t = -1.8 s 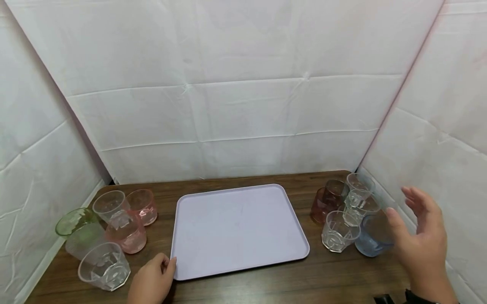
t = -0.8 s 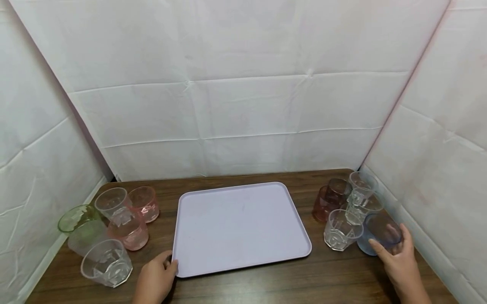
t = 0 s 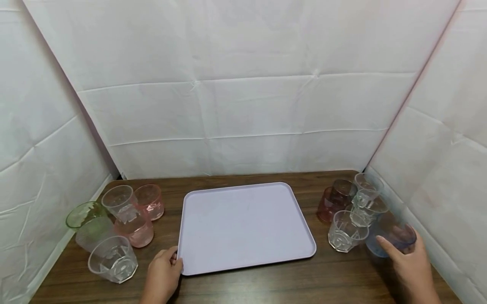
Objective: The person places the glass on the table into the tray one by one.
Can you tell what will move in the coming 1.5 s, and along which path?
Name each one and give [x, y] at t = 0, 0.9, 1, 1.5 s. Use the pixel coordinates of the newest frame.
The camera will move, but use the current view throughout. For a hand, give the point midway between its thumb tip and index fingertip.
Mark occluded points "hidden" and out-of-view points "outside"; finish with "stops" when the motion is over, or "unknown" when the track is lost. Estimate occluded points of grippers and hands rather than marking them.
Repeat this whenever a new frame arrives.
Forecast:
blue translucent glass: [390, 236] [361, 172] [337, 168] [242, 170]
right hand: [390, 228] [358, 167] [337, 163] [245, 165]

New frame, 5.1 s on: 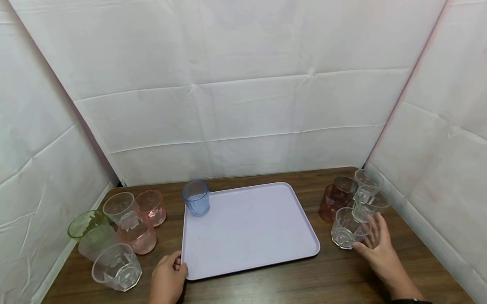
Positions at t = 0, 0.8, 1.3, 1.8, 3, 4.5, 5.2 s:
clear faceted glass: [350, 228] [350, 228] [350, 234] [350, 226] [249, 183] [230, 192] [230, 192]
right hand: [363, 221] [353, 222] [348, 226] [346, 217] [250, 172] [245, 198] [314, 201]

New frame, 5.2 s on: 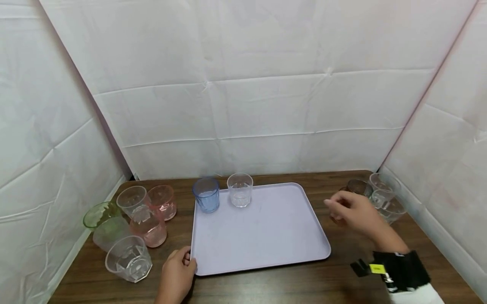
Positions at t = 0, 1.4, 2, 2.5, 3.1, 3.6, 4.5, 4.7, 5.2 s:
clear faceted glass: [391, 210] [391, 210] [385, 211] [385, 212] [388, 215] [385, 192] [285, 185] [279, 185] [276, 185]
right hand: [327, 203] [407, 202] [389, 204] [382, 204] [383, 202] [383, 180] [284, 174] [279, 177] [278, 180]

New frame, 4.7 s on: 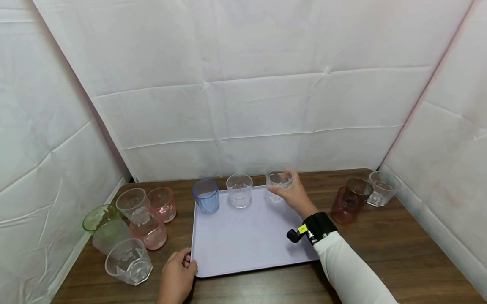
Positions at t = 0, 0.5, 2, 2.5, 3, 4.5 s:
right hand: [278, 177] [277, 180] [370, 183] [386, 186] [378, 188] [345, 196]

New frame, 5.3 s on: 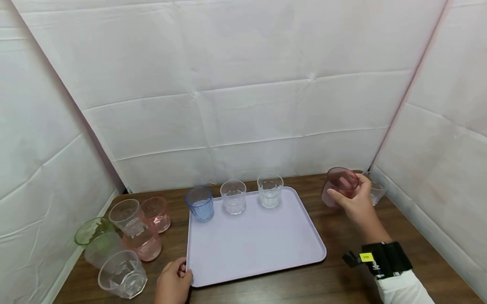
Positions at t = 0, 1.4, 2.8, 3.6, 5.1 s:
dark pink translucent glass: [339, 187] [202, 226] [198, 230] stops
right hand: [339, 180] [202, 220] [253, 243] [334, 189] [345, 184]

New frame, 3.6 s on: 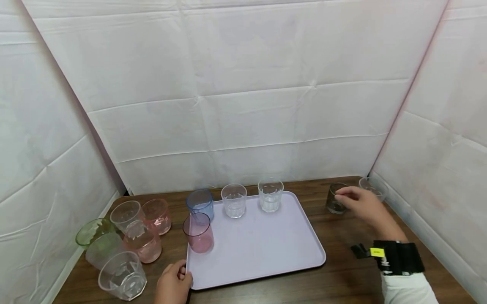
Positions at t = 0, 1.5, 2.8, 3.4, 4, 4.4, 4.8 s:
smoky gray glass: [337, 198] [339, 198] [336, 199] [324, 187] [281, 201] [251, 211] [237, 223]
right hand: [334, 193] [344, 189] [335, 188] [322, 177] [278, 191] [249, 202] [236, 214]

